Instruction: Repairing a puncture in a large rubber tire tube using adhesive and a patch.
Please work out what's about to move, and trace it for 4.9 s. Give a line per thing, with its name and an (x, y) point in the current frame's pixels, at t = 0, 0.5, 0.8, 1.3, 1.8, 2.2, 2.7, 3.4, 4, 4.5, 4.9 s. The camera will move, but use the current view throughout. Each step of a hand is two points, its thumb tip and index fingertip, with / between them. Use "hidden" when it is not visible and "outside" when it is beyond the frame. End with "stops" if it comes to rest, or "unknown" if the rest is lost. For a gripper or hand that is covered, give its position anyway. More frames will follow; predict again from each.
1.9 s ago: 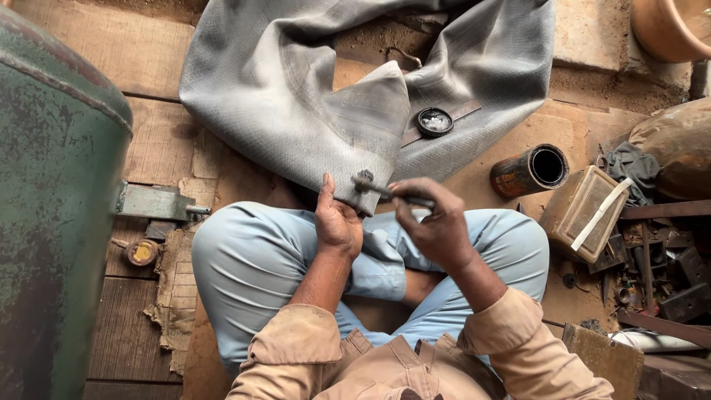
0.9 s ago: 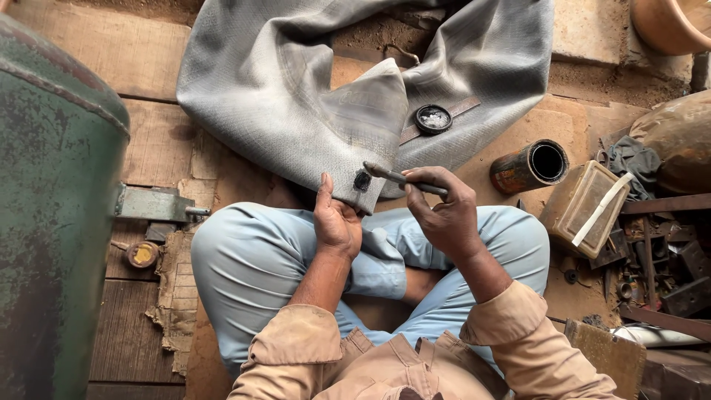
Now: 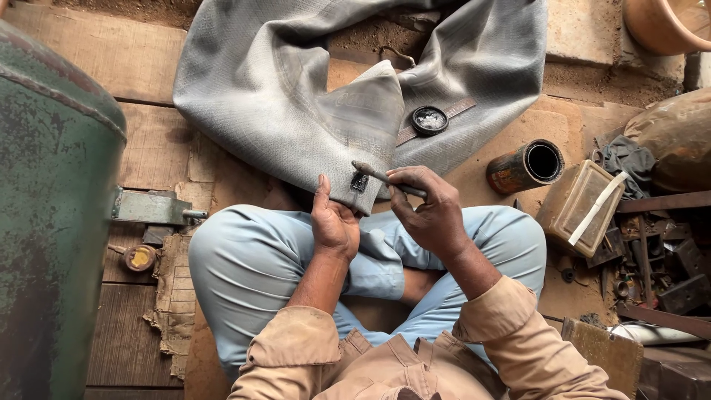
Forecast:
dark-handled glue brush: (389, 179) (380, 197) (381, 198) (390, 191) (389, 195) (386, 189) (384, 190) (397, 192) (401, 195) (397, 198) (411, 194)
large grey rubber inner tube: (317, 117) (318, 116) (318, 116) (318, 115) (317, 114) (316, 115) (316, 116) (321, 112) (329, 110) (336, 107) (331, 115)
right hand: (391, 189)/(390, 178) (385, 210)/(384, 197) (387, 209)/(386, 196) (397, 203)/(396, 193) (395, 206)/(395, 196) (391, 201)/(390, 189) (388, 201)/(387, 189) (401, 202)/(401, 192) (404, 204)/(405, 192) (401, 210)/(402, 198) (414, 199)/(416, 191)

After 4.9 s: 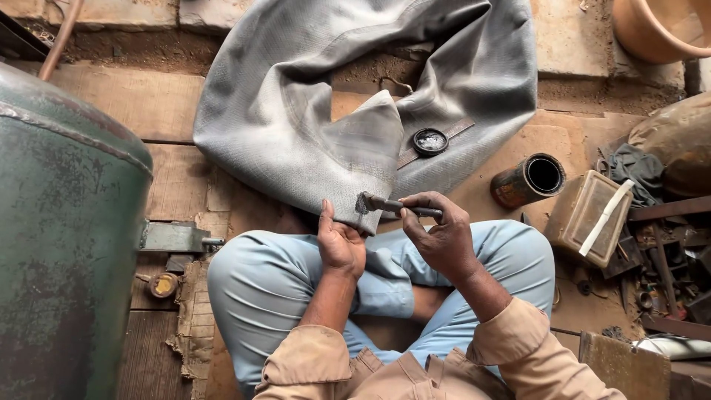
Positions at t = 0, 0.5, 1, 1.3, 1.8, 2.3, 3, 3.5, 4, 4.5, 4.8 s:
dark-handled glue brush: (400, 207) (396, 205) (467, 173) (432, 187) (393, 192) (394, 184) (401, 183) (405, 185) (410, 186) (398, 205) (391, 215)
right hand: (403, 211)/(404, 203) (397, 210)/(398, 200) (492, 181)/(484, 166) (429, 186)/(429, 180) (386, 191)/(385, 188) (388, 183)/(388, 180) (396, 181)/(396, 178) (401, 181)/(400, 180) (406, 183)/(405, 181) (391, 205)/(392, 197) (382, 217)/(384, 209)

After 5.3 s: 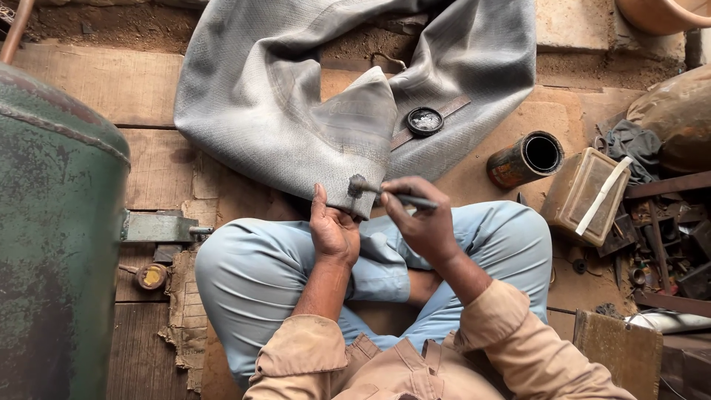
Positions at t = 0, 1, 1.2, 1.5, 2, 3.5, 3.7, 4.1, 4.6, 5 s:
dark-handled glue brush: (393, 194) (386, 192) (392, 196) (383, 196) (385, 199) (394, 191) (388, 187) (389, 171) stops
left hand: (313, 187)/(343, 173) (313, 188)/(346, 175) (311, 190)/(342, 176) (313, 190)/(344, 178) (311, 190)/(341, 177) (349, 207)/(345, 198) (349, 205)/(344, 198) (350, 206)/(343, 201) stops
right hand: (384, 196)/(386, 188) (379, 200)/(377, 194) (388, 204)/(386, 199) (379, 206)/(375, 198) (383, 212)/(378, 205) (395, 198)/(387, 192) (392, 195)/(380, 184) (387, 174)/(392, 157) (383, 170)/(388, 157) (384, 169)/(388, 156)

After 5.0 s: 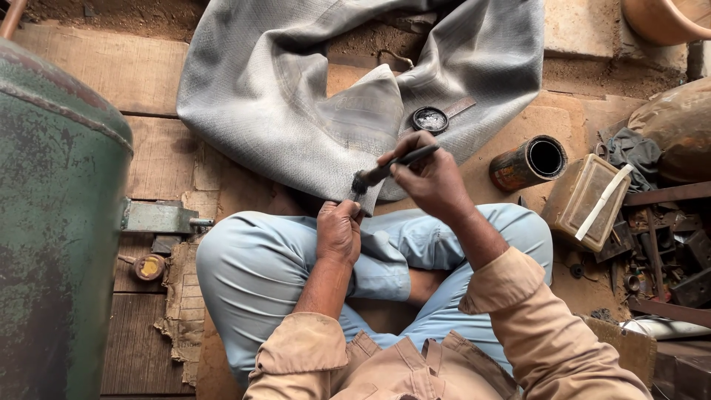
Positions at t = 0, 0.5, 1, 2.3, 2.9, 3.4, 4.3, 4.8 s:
dark-handled glue brush: (396, 166) (395, 164) (383, 167) (401, 163) (392, 169) (421, 158) (432, 162) (444, 170)
right hand: (394, 167)/(399, 154) (395, 164)/(399, 151) (380, 169)/(384, 158) (399, 163)/(407, 152) (387, 172)/(393, 160) (415, 156)/(421, 146) (432, 161)/(441, 151) (462, 169)/(457, 158)

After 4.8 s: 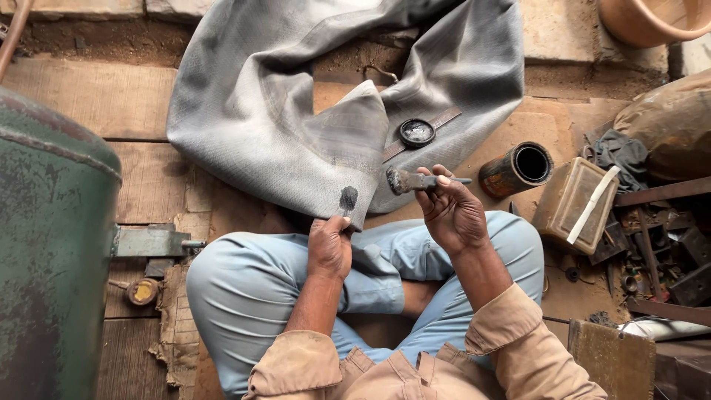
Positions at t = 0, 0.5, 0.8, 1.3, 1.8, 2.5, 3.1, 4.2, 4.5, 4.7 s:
dark-handled glue brush: (427, 181) (480, 172) (555, 176) (577, 168) (402, 189) (396, 183) (466, 181) (460, 165) (468, 151) (451, 181)
left hand: (346, 219)/(344, 206) (350, 215)/(347, 212) (349, 222)/(349, 213) (343, 222)/(336, 233) (345, 217)/(344, 206) (346, 219)/(342, 218) (334, 206)/(338, 197) (317, 194)/(334, 189) stops
right hand: (444, 179)/(438, 169) (506, 165)/(487, 167) (581, 163)/(561, 164) (587, 168)/(586, 161) (403, 188)/(401, 182) (395, 180)/(393, 177) (481, 180)/(471, 175) (479, 171)/(467, 169) (500, 160)/(482, 155) (477, 182)/(462, 178)

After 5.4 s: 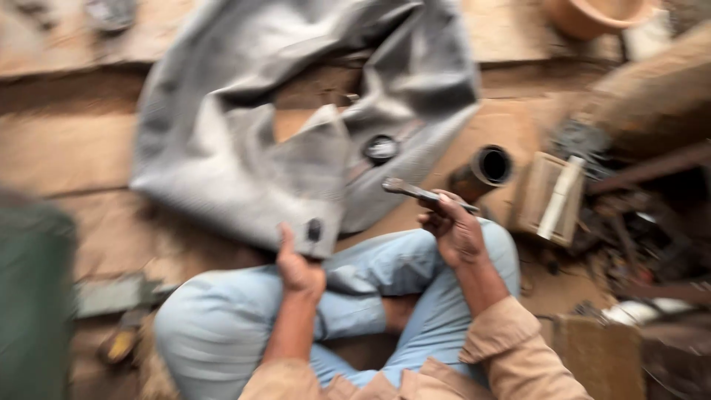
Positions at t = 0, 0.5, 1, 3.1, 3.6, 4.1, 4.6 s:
dark-handled glue brush: (428, 197) (561, 167) (553, 170) (542, 134) (571, 143) (558, 145) (550, 147)
large grey rubber inner tube: (270, 166) (273, 150) (273, 139) stops
left hand: (281, 224)/(297, 210) (296, 226)/(304, 222) (355, 254)/(351, 251) unknown
right hand: (448, 196)/(438, 190) (587, 186)/(572, 174) (579, 187)/(570, 179) (554, 128)/(553, 129) (597, 142)/(592, 139) (570, 140)/(569, 143) (563, 143)/(562, 146)

